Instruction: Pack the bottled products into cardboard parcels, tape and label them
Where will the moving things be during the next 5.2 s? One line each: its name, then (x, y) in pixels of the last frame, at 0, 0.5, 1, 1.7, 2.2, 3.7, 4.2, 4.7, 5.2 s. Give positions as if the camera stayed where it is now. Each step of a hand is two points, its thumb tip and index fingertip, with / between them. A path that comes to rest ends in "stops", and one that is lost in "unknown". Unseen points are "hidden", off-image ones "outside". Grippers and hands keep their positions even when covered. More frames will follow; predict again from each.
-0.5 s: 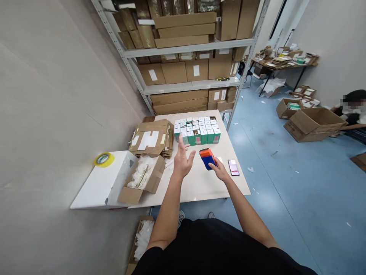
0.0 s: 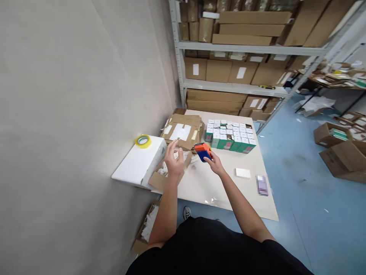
orange and blue tape dispenser: (202, 151) (152, 155) (143, 159) (141, 156) stops
small green and white product box: (216, 140) (216, 140) (216, 140) (216, 140) (216, 140) (208, 138) (210, 140) (212, 164) (211, 169)
left hand: (180, 149)/(179, 141) (112, 168)/(109, 162) (103, 174)/(99, 168) (160, 147)/(160, 141) (210, 141)/(211, 136) (209, 139)/(206, 135) (209, 142)/(206, 137) (211, 167)/(209, 161) (210, 169)/(211, 162)
right hand: (204, 157)/(204, 154) (153, 161)/(154, 157) (143, 164)/(143, 160) (174, 150)/(173, 143) (223, 147)/(225, 141) (211, 138)/(211, 136) (213, 141)/(214, 138) (215, 166)/(215, 163) (216, 168)/(216, 169)

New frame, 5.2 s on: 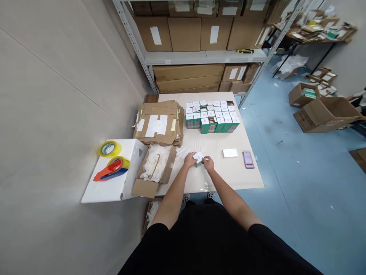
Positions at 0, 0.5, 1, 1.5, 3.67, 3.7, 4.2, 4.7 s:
pink bottle: hidden hidden hidden hidden (199, 158) (199, 158) (198, 157) (204, 147)

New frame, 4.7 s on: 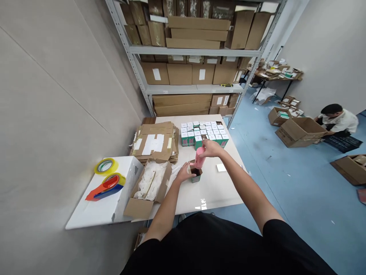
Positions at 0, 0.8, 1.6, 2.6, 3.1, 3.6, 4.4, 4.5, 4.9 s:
pink bottle: (200, 157) (203, 155) (198, 145) (201, 144) (202, 145) (204, 148) (202, 149) stops
right hand: (200, 156)/(203, 150) (205, 146)/(206, 140) (205, 154)/(200, 150) (200, 157)/(208, 136) (200, 159)/(212, 137) (201, 160)/(213, 139) (200, 161)/(212, 140) stops

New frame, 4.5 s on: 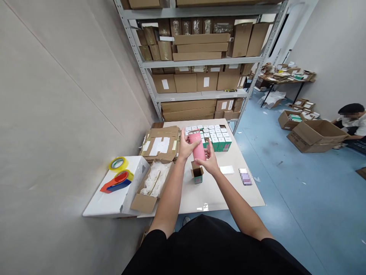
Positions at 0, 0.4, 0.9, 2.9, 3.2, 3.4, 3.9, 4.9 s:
pink bottle: (197, 147) (196, 147) (198, 148) (197, 171) (197, 171) (197, 171) hidden hidden
right hand: (196, 159)/(209, 139) (195, 159)/(208, 140) (196, 158)/(207, 142) (202, 174)/(203, 175) (202, 174)/(203, 174) (201, 175)/(203, 173) (200, 179)/(199, 174) (202, 176)/(200, 175)

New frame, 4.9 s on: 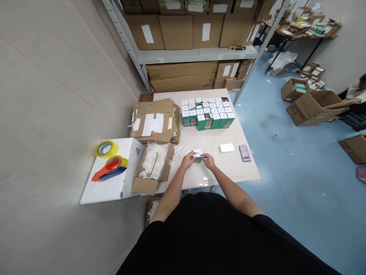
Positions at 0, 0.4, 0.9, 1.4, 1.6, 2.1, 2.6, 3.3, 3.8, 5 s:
orange and blue tape dispenser: (111, 168) (111, 168) (111, 168) (111, 168) (111, 168) (111, 168) (111, 168) (111, 168) (112, 173) (200, 150)
small green and white product box: (197, 156) (197, 156) (197, 154) (190, 141) stops
left hand: (196, 158)/(197, 154) (196, 158)/(197, 154) (195, 158)/(193, 151) (189, 146)/(188, 138) (190, 146)/(188, 140) (192, 139)/(189, 131) (208, 141)/(205, 133) (158, 163)/(153, 157) (107, 194)/(107, 188) (170, 148)/(168, 142)
right hand: (202, 158)/(200, 156) (201, 157)/(203, 155) (201, 156)/(201, 152) (195, 144)/(194, 140) (196, 145)/(195, 141) (204, 140)/(201, 134) (221, 141)/(218, 134) (170, 155)/(166, 147) (118, 173)/(114, 169) (199, 156)/(200, 150)

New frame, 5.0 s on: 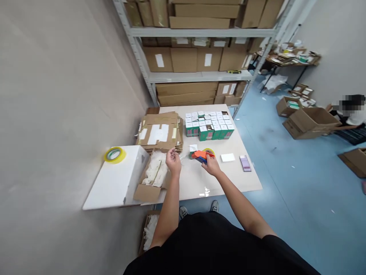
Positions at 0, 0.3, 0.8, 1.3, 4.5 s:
orange and blue tape dispenser: (203, 157) (222, 164) (237, 174) stops
flattened cardboard carton with white labels: (158, 131) (158, 131) (158, 131) (158, 131) (158, 123)
left hand: (176, 153)/(174, 148) (199, 154)/(199, 150) (212, 159)/(212, 156) (216, 152)/(214, 147) (143, 128)/(143, 125)
right hand: (202, 163)/(203, 157) (221, 170)/(221, 166) (232, 174)/(236, 175) (229, 152)/(227, 149) (176, 135)/(176, 135)

